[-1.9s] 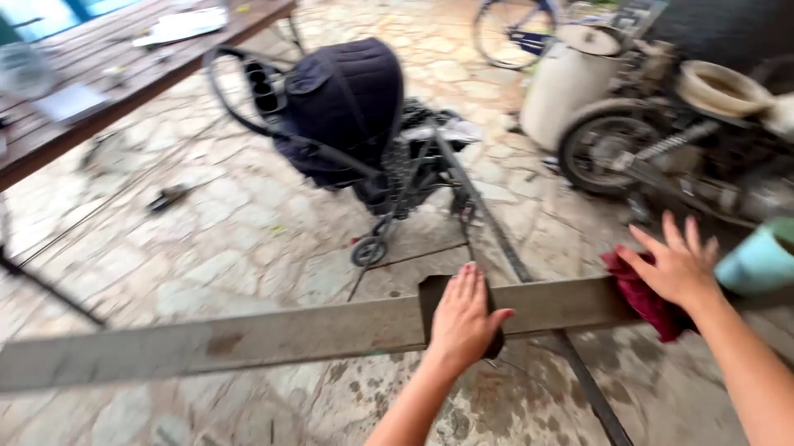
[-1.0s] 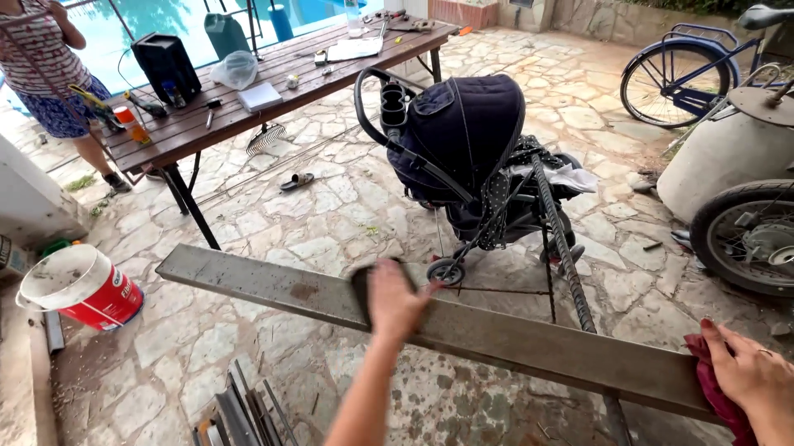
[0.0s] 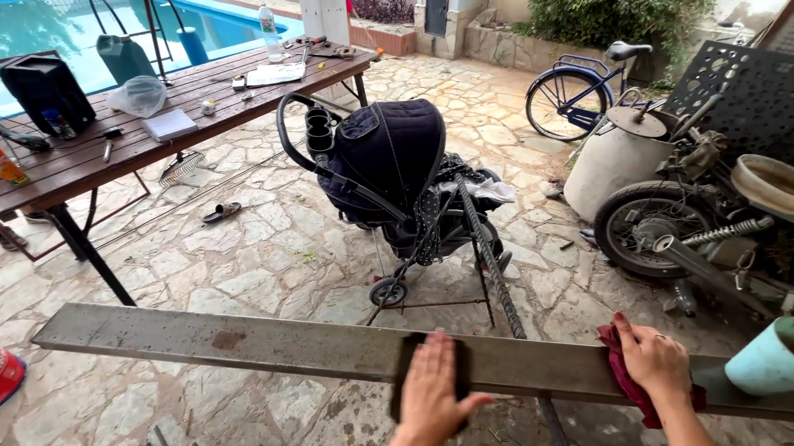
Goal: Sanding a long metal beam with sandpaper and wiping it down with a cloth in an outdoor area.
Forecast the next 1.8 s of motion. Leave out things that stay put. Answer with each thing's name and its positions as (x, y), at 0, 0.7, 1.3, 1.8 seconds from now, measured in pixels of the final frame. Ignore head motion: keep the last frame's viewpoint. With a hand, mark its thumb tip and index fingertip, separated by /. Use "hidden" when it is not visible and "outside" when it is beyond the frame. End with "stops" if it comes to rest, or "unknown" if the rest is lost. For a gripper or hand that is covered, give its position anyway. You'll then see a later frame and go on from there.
black sandpaper sheet: (431, 379) (359, 342) (391, 333) (283, 349)
left hand: (492, 389)/(445, 334) (414, 320)/(365, 301) (439, 316)/(386, 298) (327, 320)/(274, 307)

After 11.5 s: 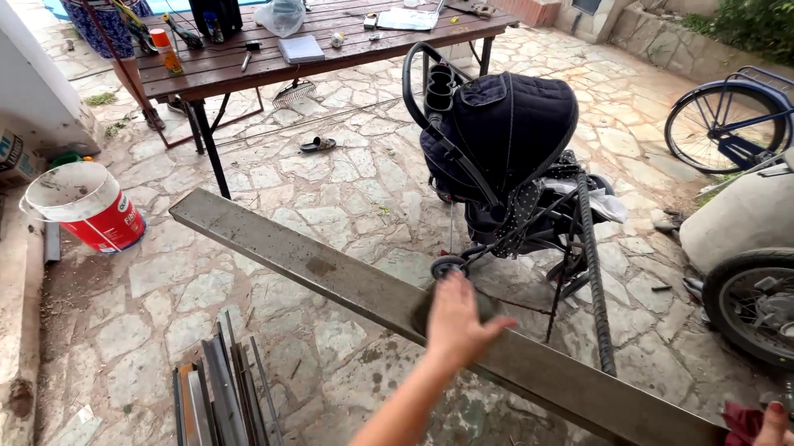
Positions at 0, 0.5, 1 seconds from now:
black sandpaper sheet: (452, 315) (483, 342) (515, 352)
dark red cloth: (748, 425) outside outside
left hand: (511, 320)/(460, 279) (550, 348)/(491, 301) (587, 369)/(526, 312)
right hand: (784, 396)/(732, 408) (774, 408)/outside (769, 413)/outside

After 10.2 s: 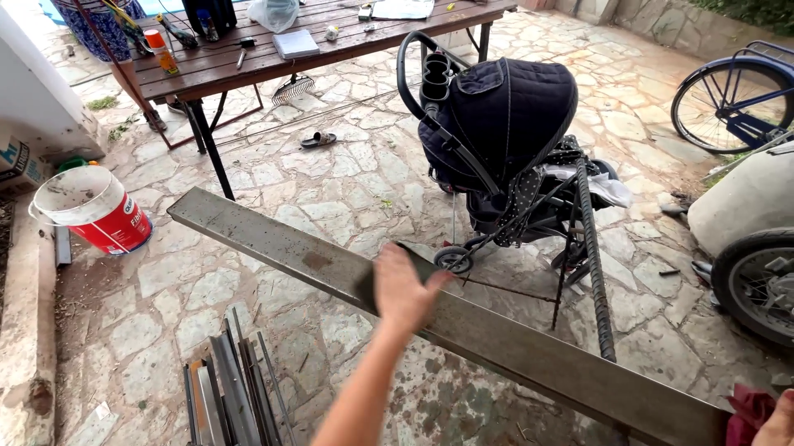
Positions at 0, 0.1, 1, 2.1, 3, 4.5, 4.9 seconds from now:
black sandpaper sheet: (398, 284) (481, 344) (518, 352) (526, 352) (468, 310) (548, 358) (509, 339)
dark red cloth: hidden (755, 419) outside outside outside outside outside
left hand: (450, 268)/(398, 245) (551, 366)/(490, 306) (597, 387)/(530, 313) (607, 380)/(542, 308) (537, 311)/(479, 271) (631, 379)/(560, 315) (579, 349)/(521, 300)

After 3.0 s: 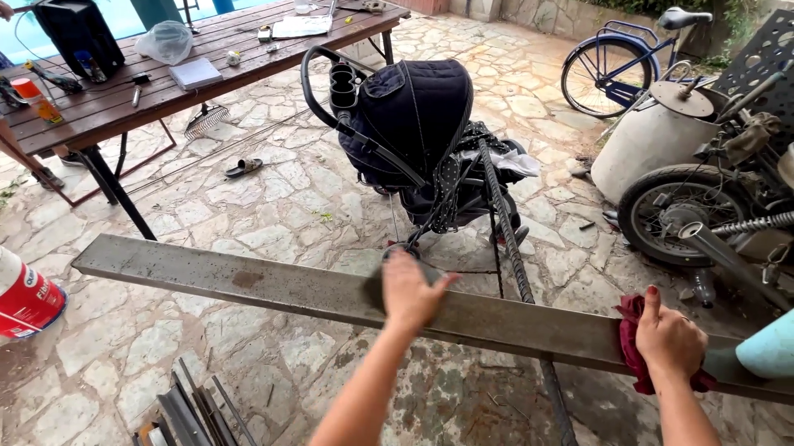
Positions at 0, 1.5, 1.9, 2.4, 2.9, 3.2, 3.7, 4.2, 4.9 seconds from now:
black sandpaper sheet: (403, 287) (478, 312) (444, 305) (485, 326) (485, 326) (483, 316) (454, 309) (439, 321) (507, 307)
dark red cloth: (646, 343) (649, 350) (649, 348) (630, 343) (392, 272) (304, 259) stops
left hand: (459, 272)/(406, 251) (543, 310)/(482, 273) (500, 297)/(448, 269) (464, 320)/(481, 302) (374, 271)/(382, 257) (331, 254)/(318, 244) stops
right hand: (651, 289)/(644, 335) (654, 299)/(643, 332) (653, 298)/(643, 336) (640, 305)/(652, 318) (459, 313)/(505, 268) (439, 286)/(493, 272) (406, 297)/(450, 265) (384, 319)/(430, 269) (472, 288)/(529, 265)

